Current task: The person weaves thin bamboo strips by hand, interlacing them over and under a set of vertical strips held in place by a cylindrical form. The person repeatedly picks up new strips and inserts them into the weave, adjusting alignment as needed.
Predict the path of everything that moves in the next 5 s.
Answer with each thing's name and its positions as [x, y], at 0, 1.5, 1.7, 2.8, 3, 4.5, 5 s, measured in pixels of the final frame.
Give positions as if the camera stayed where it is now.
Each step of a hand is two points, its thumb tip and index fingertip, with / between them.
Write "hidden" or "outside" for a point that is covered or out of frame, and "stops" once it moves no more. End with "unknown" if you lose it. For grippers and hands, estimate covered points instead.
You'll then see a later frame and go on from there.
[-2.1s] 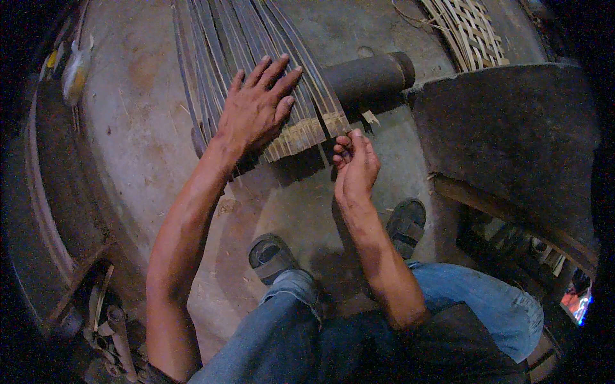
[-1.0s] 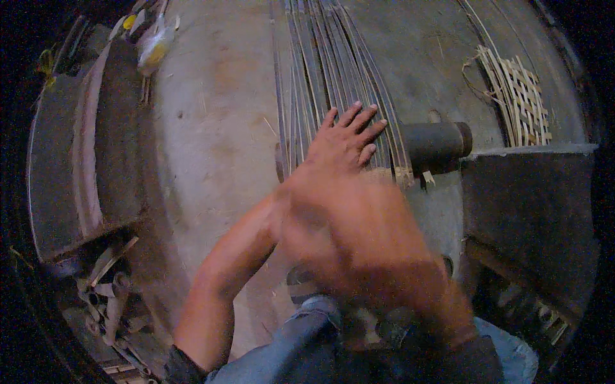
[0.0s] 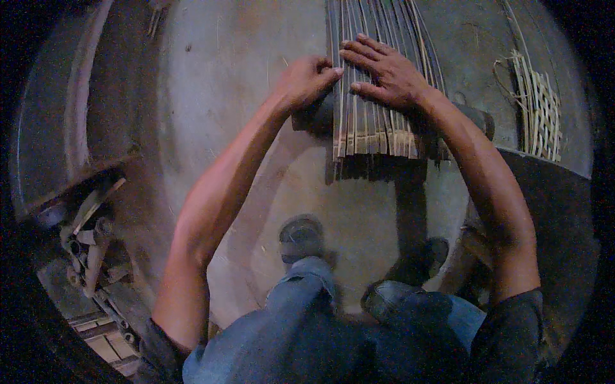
long thin bamboo strip: [335, 58] [335, 77] [335, 79] outside outside outside outside
left hand: [334, 72]/[325, 71] [345, 84]/[335, 76] [345, 79]/[338, 70] [265, 76]/[277, 91] [271, 83]/[280, 96] [288, 39]/[294, 49] [281, 83]/[286, 101]
right hand: [353, 88]/[343, 52] [355, 95]/[343, 56] [356, 93]/[344, 54] [347, 98]/[338, 61] [350, 96]/[345, 58] [356, 98]/[350, 60] [345, 93]/[339, 56]

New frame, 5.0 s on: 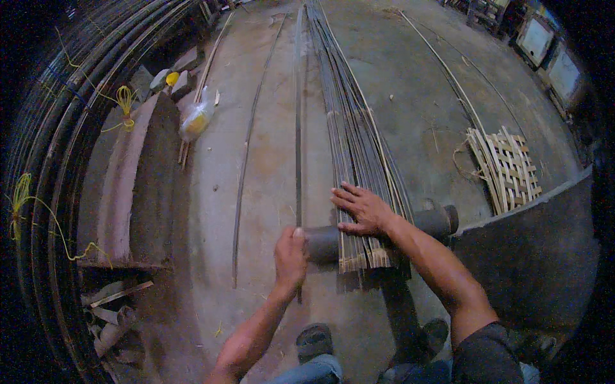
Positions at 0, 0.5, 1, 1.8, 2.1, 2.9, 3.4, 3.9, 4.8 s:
long thin bamboo strip: [299, 134] [300, 137] [262, 120] [268, 146] stops
long thin bamboo strip: hidden hidden hidden [341, 187] [316, 184] [275, 127] [229, 126] [236, 193] [236, 193]
left hand: [298, 228]/[301, 239] [299, 223]/[304, 232] [271, 204]/[277, 211] [343, 206]/[340, 209] [311, 189]/[314, 197] [271, 206]/[278, 214] [208, 209]/[209, 211] [250, 222]/[244, 215] [344, 210]/[340, 211]

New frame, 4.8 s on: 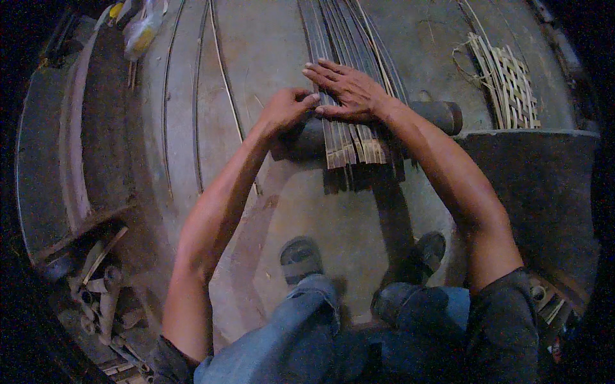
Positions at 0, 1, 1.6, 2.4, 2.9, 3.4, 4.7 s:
long thin bamboo strip: [309, 53] [306, 60] [299, 56] [214, 33] [233, 119] stops
left hand: [314, 97]/[309, 100] [316, 100]/[312, 107] [305, 95]/[302, 101] [216, 111]/[216, 108] [342, 166]/[338, 162] [341, 161]/[332, 157] [328, 159]/[339, 158]

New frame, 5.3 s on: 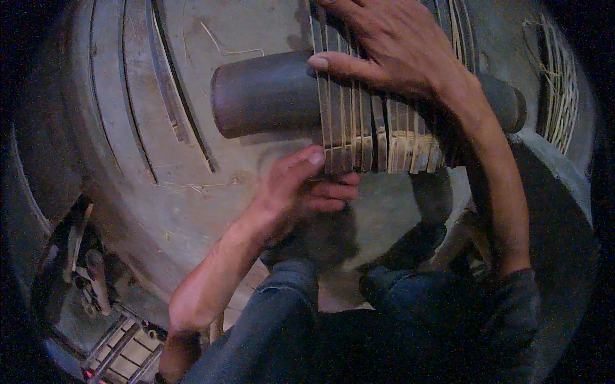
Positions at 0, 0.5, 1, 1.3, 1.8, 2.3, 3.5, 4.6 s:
long thin bamboo strip: hidden hidden hidden hidden hidden hidden [309, 86] [320, 77]
left hand: [320, 149]/[340, 151] [309, 147]/[335, 155] [320, 145]/[334, 146] [325, 149]/[340, 158] [325, 155]/[331, 161] [316, 148]/[334, 149] [338, 156]/[335, 147] [315, 126]/[323, 119]
right hand: [317, 61]/outside [312, 60]/outside [310, 61]/outside [313, 63]/outside [317, 73]/outside [318, 75]/outside [327, 69]/outside unknown

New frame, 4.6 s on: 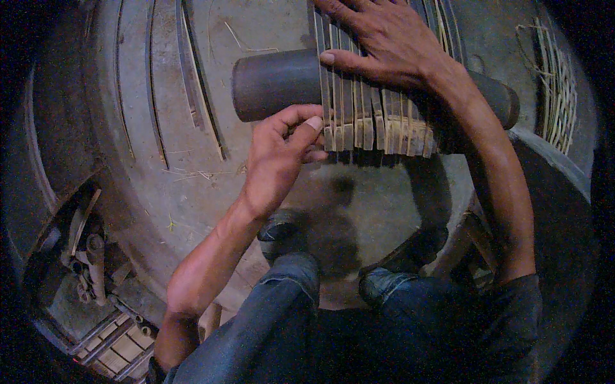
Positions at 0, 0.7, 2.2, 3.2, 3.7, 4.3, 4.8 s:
long thin bamboo strip: hidden hidden hidden hidden hidden outside [167, 43]
left hand: [319, 118]/[327, 115] [204, 71]/[227, 73] [161, 113]/[153, 96] [206, 37]/[227, 35] [190, 73]/[207, 69] [186, 94]/[199, 88] [302, 127]/[305, 113]

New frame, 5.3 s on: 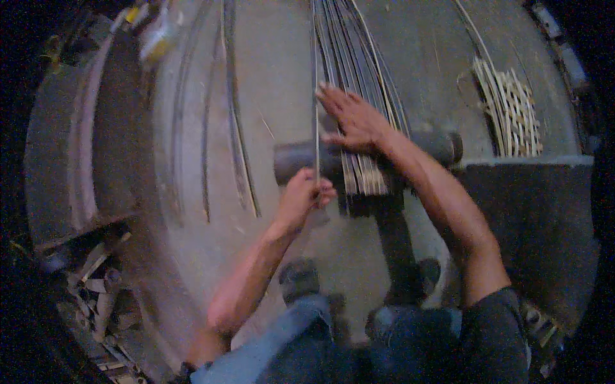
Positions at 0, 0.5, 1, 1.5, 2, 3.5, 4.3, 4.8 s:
long thin bamboo strip: [315, 86] [220, 44] [181, 61] [185, 112] [185, 112] hidden hidden hidden
long thin bamboo strip: hidden hidden hidden [331, 92] [330, 97] [232, 87] stops
long thin bamboo strip: hidden hidden hidden hidden hidden hidden [304, 62] [209, 52]
left hand: [316, 171]/[321, 174] [232, 149]/[243, 158] [172, 163]/[178, 169] [293, 182]/[299, 176] [349, 182]/[339, 179] [266, 157]/[262, 145] [310, 166]/[319, 171] [208, 139]/[218, 134]

